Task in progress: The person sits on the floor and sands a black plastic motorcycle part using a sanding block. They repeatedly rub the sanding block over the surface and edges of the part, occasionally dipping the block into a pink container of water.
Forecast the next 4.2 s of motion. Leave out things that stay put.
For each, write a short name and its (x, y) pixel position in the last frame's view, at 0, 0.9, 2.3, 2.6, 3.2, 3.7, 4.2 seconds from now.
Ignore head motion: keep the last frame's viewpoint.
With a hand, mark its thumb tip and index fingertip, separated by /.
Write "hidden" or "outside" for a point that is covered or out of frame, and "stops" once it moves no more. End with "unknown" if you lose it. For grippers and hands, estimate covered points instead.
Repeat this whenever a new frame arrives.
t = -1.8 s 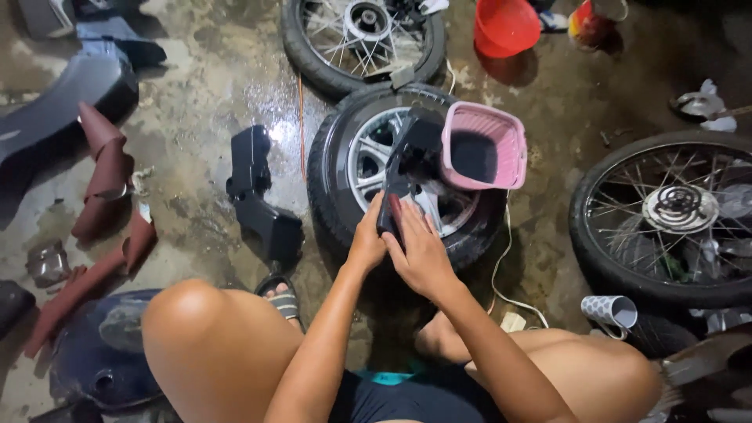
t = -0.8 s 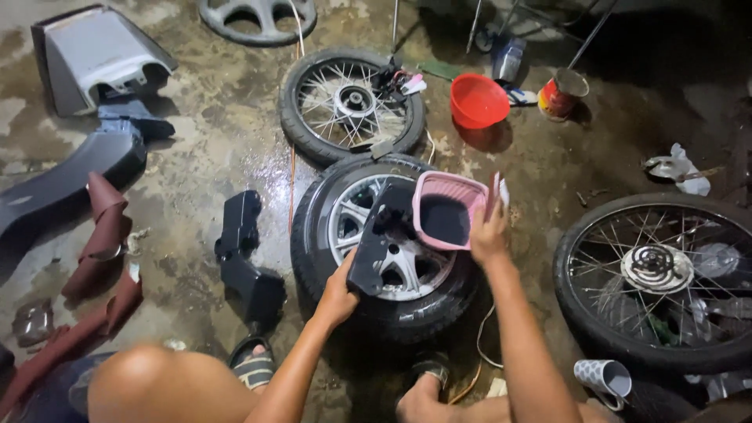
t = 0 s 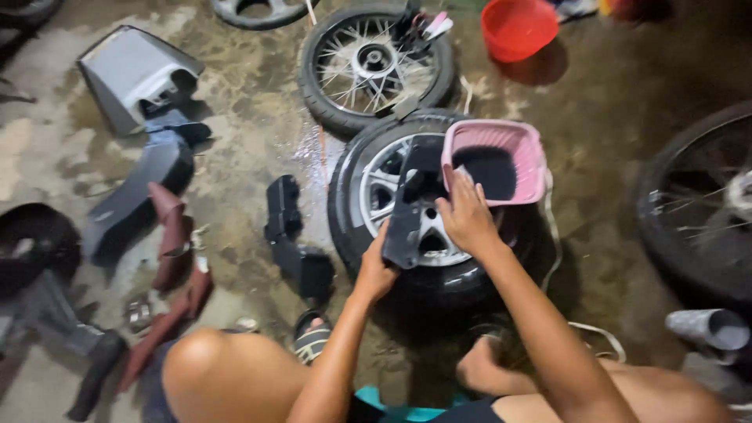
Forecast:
folded maroon sandpaper: (455, 181) (395, 239) (396, 239) (394, 246) (387, 246) (386, 228) (382, 236)
left hand: (398, 266)/(388, 217) (400, 245)/(391, 216) (390, 249)/(385, 220) (393, 251)/(387, 224) (391, 250)/(382, 227) (386, 243)/(391, 231) (392, 258)/(388, 247)
right hand: (435, 200)/(451, 172) (352, 287)/(393, 243) (355, 283)/(394, 242) (359, 295)/(389, 250) (352, 309)/(380, 252) (358, 269)/(380, 225) (376, 270)/(368, 235)

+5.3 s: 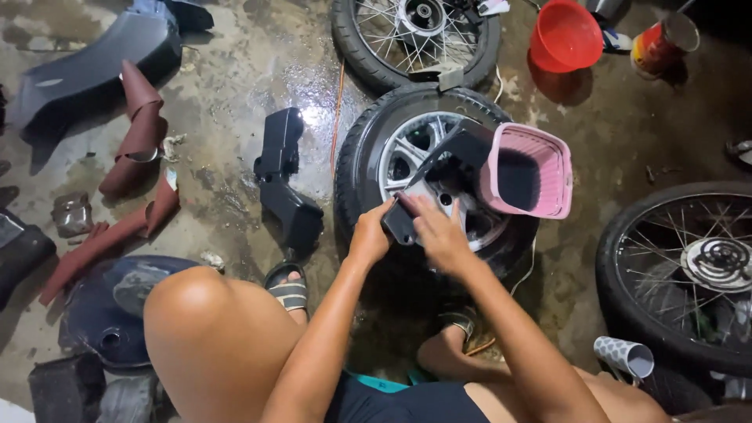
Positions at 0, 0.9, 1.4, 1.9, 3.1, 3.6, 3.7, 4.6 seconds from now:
folded maroon sandpaper: (416, 201) (392, 215) (393, 215) (396, 213) (404, 188) (410, 189) (385, 207) (385, 212)
left hand: (389, 231)/(394, 201) (385, 226)/(389, 201) (379, 228)/(384, 203) (381, 234)/(385, 205) (387, 233)/(391, 204) (384, 230)/(389, 205) (379, 230)/(383, 214) (378, 229)/(383, 219)
right hand: (417, 221)/(410, 200) (403, 238)/(385, 218) (403, 238)/(387, 215) (404, 237)/(385, 215) (383, 234)/(368, 213) (412, 206)/(401, 186) (399, 225)/(382, 209) (402, 233)/(382, 213)

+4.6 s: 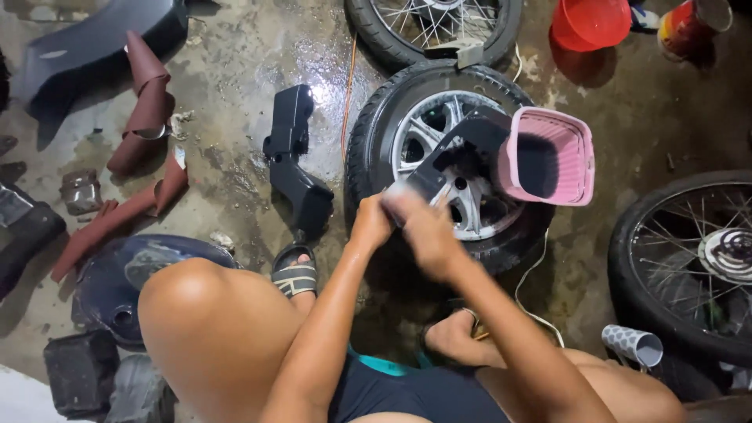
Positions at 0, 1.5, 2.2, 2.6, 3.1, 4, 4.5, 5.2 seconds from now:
black plastic motorcycle part: (437, 161) (428, 169) (409, 156) (429, 171) (440, 184) (363, 225) (375, 227) (381, 227)
folded maroon sandpaper: (398, 196) (470, 225) (462, 212) (477, 237) (479, 216) (429, 210) (457, 175) (388, 210)
left hand: (389, 214)/(395, 203) (381, 225)/(388, 189) (365, 225)/(369, 193) (373, 245)/(378, 211) (375, 259)/(381, 223) (295, 291)/(326, 236) (314, 269)/(338, 231) (346, 267)/(360, 229)
right hand: (415, 219)/(396, 197) (444, 234)/(456, 218) (435, 231)/(456, 203) (453, 220)/(461, 243) (464, 215)/(469, 208) (428, 224)/(429, 230) (448, 204)/(449, 178) (393, 261)/(380, 196)

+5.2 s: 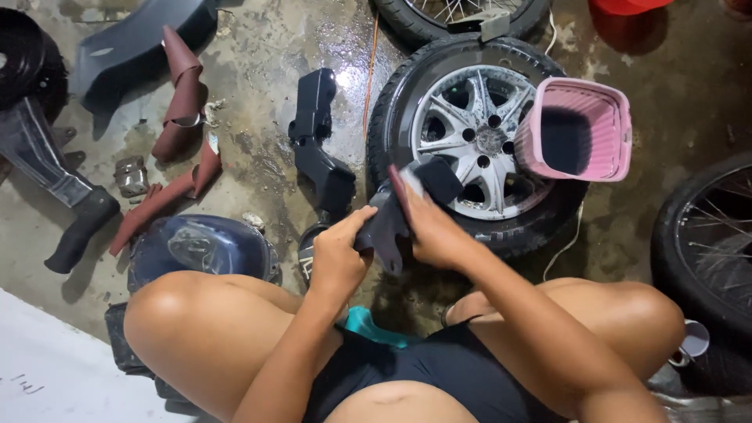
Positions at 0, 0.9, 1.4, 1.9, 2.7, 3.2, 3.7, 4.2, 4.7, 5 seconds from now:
black plastic motorcycle part: (397, 206) (394, 201) (394, 205) (397, 208) (397, 203) (394, 204) (396, 203) (398, 200) (428, 170) (447, 164)
folded maroon sandpaper: (403, 188) (393, 199) (394, 201) (400, 195) (393, 197) (397, 216) (411, 220) (426, 207) (578, 155) (625, 166)
left hand: (363, 244)/(375, 207) (361, 245)/(373, 205) (358, 246)/(372, 208) (356, 246)/(372, 207) (354, 246)/(368, 207) (353, 245)/(369, 206) (356, 242)/(370, 206) (352, 239)/(366, 204) (364, 222)/(358, 193) (365, 219)/(360, 193)
right hand: (409, 239)/(395, 175) (402, 273)/(384, 181) (408, 268)/(388, 186) (404, 256)/(401, 186) (383, 249)/(388, 180) (414, 287)/(393, 202) (406, 245)/(408, 191) (417, 252)/(420, 183) (521, 193)/(564, 163) (546, 190)/(610, 155)

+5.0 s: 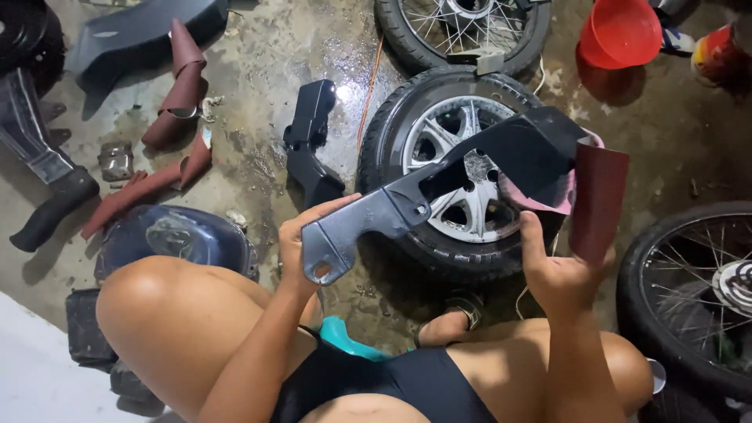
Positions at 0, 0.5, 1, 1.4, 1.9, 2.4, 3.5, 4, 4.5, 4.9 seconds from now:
black plastic motorcycle part: (437, 182) (440, 185) (432, 179) (434, 180) (422, 194) (405, 211) (415, 190) (414, 177) (404, 182) (411, 172)
folded maroon sandpaper: (597, 202) (599, 204) (578, 190) (568, 185) (458, 215) (465, 197) (527, 165) (519, 170) (461, 202) (427, 206)
left hand: (354, 225)/(352, 201) (341, 227)/(354, 207) (355, 227)/(356, 203) (361, 224)/(359, 201) (369, 225)/(367, 202) (365, 228)/(366, 206) (354, 210)/(379, 180) (354, 203)/(380, 169) (350, 203)/(371, 175) (366, 194)/(386, 169)
right hand: (526, 217)/(585, 190) (541, 205)/(596, 169) (524, 201)/(566, 179) (552, 194)/(543, 198) (458, 225)/(451, 219) (473, 205)/(463, 183) (557, 189)/(530, 157) (525, 201)/(504, 168) (475, 242)/(460, 208) (431, 242)/(408, 203)

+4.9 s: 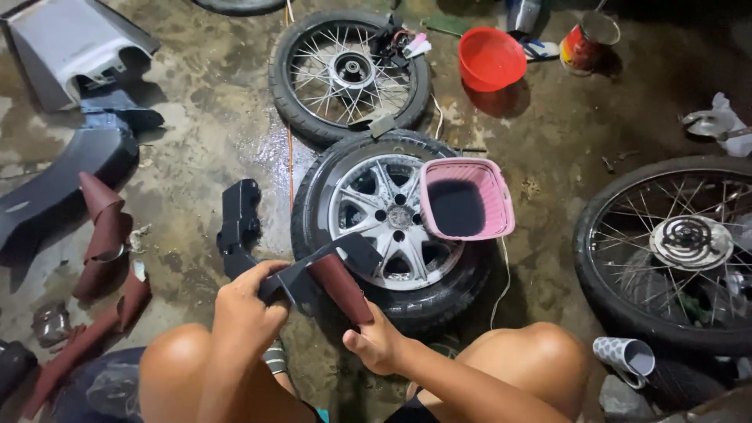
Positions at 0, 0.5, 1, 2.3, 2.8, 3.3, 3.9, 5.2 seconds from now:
black plastic motorcycle part: (315, 264) (306, 257) (294, 245) (307, 249) (307, 249) (304, 256) (307, 261) (312, 259)
folded maroon sandpaper: (341, 289) (356, 241) (329, 246) (340, 267) (344, 238) (338, 266) (338, 275) (349, 265)
left hand: (275, 302)/(290, 269) (274, 262)/(281, 239) (271, 245)/(274, 225) (265, 242)/(274, 228) (263, 233)/(277, 225) (261, 246)/(273, 238) (268, 253)/(274, 240) (277, 236)/(289, 243)
right hand: (344, 331)/(329, 288) (376, 272)/(349, 242) (340, 271)/(316, 245) (331, 292)/(338, 270) (349, 273)/(346, 258) (331, 288)/(339, 266) (351, 288)/(343, 264) (347, 293)/(344, 268)

